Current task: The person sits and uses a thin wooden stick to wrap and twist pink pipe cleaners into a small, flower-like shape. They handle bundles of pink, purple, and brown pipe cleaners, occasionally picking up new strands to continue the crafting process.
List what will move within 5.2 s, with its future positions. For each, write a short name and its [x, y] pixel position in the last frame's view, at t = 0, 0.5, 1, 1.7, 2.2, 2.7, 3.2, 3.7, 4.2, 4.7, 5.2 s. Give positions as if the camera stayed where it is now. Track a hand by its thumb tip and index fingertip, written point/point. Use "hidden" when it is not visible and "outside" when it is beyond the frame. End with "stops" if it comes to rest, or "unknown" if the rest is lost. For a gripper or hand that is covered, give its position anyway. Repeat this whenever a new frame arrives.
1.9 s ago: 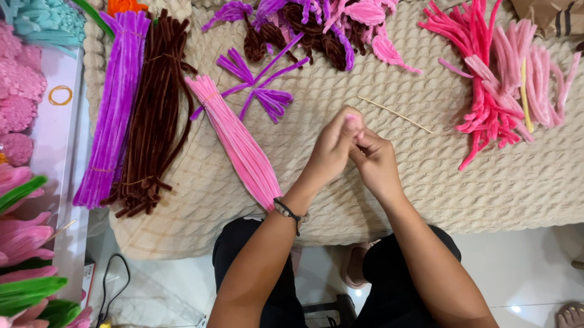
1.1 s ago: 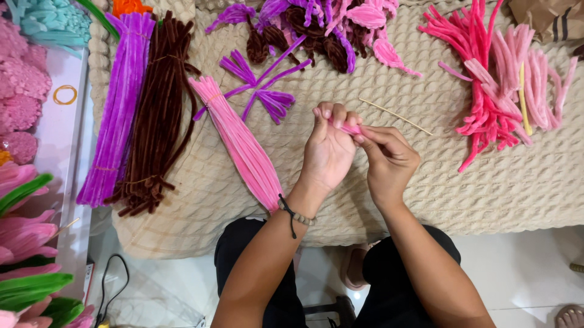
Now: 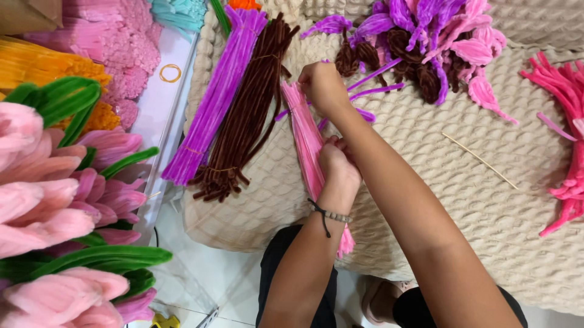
bundle of long pink pipe cleaners: [312, 159] [309, 143] [353, 127] [380, 174] [322, 128] [342, 130] stops
small bunch of short pink pipe cleaner pieces: [344, 155] [354, 161] [381, 162] hidden hidden [398, 126] [417, 129] [442, 144] [452, 134] [443, 130] [419, 140]
single long pink pipe cleaner: hidden hidden hidden [539, 155] outside [447, 198] [430, 197] [484, 212] [478, 220] [459, 142] [451, 139]
left hand: [339, 141]/[334, 144] [340, 152]/[335, 147] [373, 118]/[382, 133] [397, 145]/[387, 151] [300, 98]/[300, 111] [370, 106]/[383, 110] [381, 110]/[400, 117] [428, 121]/[432, 95] [452, 142]/[457, 142] [434, 122]/[455, 122] [421, 120]/[438, 127]
right hand: [310, 87]/[301, 88] [313, 65]/[314, 64] [416, 59]/[423, 58] outside outside [436, 151]/[441, 143] [429, 142]/[434, 132] [450, 149]/[452, 139] [451, 146]/[469, 126] [457, 145]/[467, 140] [453, 147]/[460, 140]

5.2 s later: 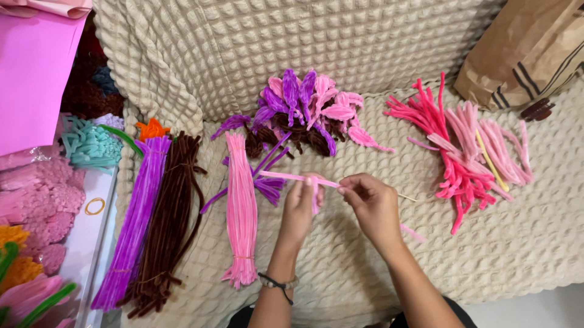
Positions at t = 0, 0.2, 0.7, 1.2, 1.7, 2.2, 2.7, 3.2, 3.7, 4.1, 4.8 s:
small bunch of short pink pipe cleaner pieces: [315, 193] [327, 198] [297, 190] hidden hidden hidden [352, 245] [353, 251] [314, 235] [324, 241] [339, 224]
single long pink pipe cleaner: [336, 185] [336, 190] [312, 187] [355, 222] [363, 226] [364, 225] [386, 199] [389, 200] [360, 173] [390, 186] [413, 194]
left hand: [308, 178]/[325, 179] [325, 183]/[338, 182] [291, 178]/[302, 185] [349, 211]/[345, 220] [355, 223]/[350, 226] [361, 220]/[357, 228] [369, 216]/[374, 228] [367, 220]/[363, 224] [325, 200]/[327, 204] [337, 209]/[343, 212] [333, 212]/[344, 211]
right hand: [340, 191]/[341, 184] [335, 195]/[337, 187] [398, 176]/[397, 169] [388, 160]/[385, 158] [368, 165]/[367, 160] [378, 159]/[370, 157] [436, 146]/[431, 141] [440, 148]/[432, 144] [335, 203]/[329, 203] [344, 213]/[345, 213] [345, 209]/[350, 211]

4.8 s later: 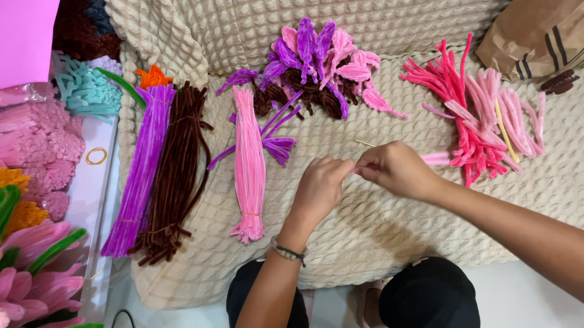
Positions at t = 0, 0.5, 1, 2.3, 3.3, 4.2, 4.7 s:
small bunch of short pink pipe cleaner pieces: [348, 187] [362, 174] [343, 161] [339, 184] [293, 160] [292, 160] [281, 190]
single long pink pipe cleaner: [429, 159] [439, 142] [360, 129] [339, 153] [287, 134] [286, 133] [282, 166]
thin wooden stick: [365, 143] [365, 143] [365, 143] [365, 143] [385, 149] [374, 131] [361, 140]
left hand: [342, 174]/[354, 174] [366, 180]/[370, 172] [351, 161]/[354, 151] [350, 156]/[341, 154] [290, 135]/[289, 127] [288, 133]/[287, 124] [348, 149]/[346, 133]
right hand: [356, 172]/[361, 174] [369, 172]/[368, 170] [358, 142]/[350, 125] [336, 169]/[330, 182] [379, 156]/[382, 147] [375, 137]/[362, 125] [361, 146]/[350, 133]

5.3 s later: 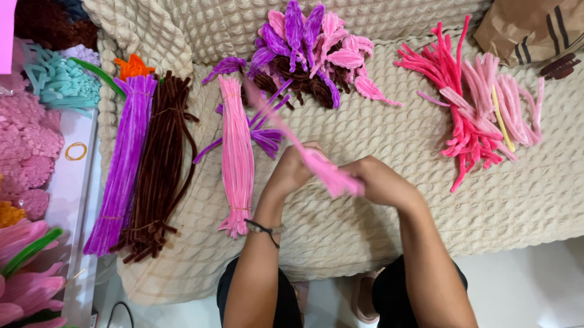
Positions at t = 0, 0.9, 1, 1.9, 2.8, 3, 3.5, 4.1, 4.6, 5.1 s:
small bunch of short pink pipe cleaner pieces: [332, 177] [295, 134] [293, 133] [272, 128] [378, 143] [353, 178] [309, 182] [373, 212] [381, 204] [307, 103]
single long pink pipe cleaner: [294, 139] [313, 129] [315, 150] [274, 154] [343, 155] [333, 151] [353, 155] [392, 188] [372, 178] [303, 137]
thin wooden stick: [339, 160] [325, 202] [326, 196] [336, 145] [334, 177] [333, 185] [338, 175] [343, 164] [327, 204] [347, 156]
left hand: [328, 167]/[329, 170] [335, 194]/[327, 192] [341, 172]/[330, 175] [339, 146]/[334, 150] [333, 153]/[327, 154] [341, 180]/[339, 178] [339, 157]/[329, 156] [328, 138]/[353, 153] [330, 170]/[333, 195] [327, 140]/[332, 134]
right hand: [349, 185]/[346, 194] [339, 193]/[351, 209] [345, 182]/[331, 190] [344, 157]/[332, 149] [344, 167]/[337, 162] [351, 181]/[351, 197] [346, 166]/[350, 180] [354, 175]/[345, 181] [345, 206]/[329, 211] [351, 162]/[338, 160]

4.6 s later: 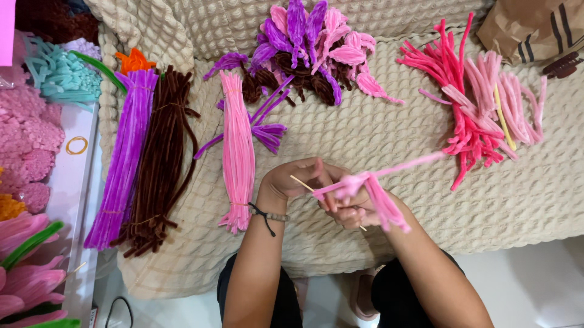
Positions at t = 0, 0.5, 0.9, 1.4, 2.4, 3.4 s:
small bunch of short pink pipe cleaner pieces: [381, 200] [307, 99] [329, 142] [324, 139] hidden [313, 160]
single long pink pipe cleaner: [372, 175] [304, 133] [337, 135] [356, 137] [318, 150] [297, 132]
thin wooden stick: [327, 200] [347, 153] [337, 174] [340, 174] [345, 174] [335, 153]
left hand: [330, 167]/[332, 191] [328, 136]/[332, 130] [337, 164]/[335, 163] [335, 146]/[336, 146] [331, 173]/[326, 147] [309, 130]/[317, 134]
right hand: [345, 203]/[329, 208] [351, 158]/[339, 156] [352, 173]/[342, 177] [358, 162]/[347, 159] [353, 170]/[359, 186] [338, 158]/[334, 154]

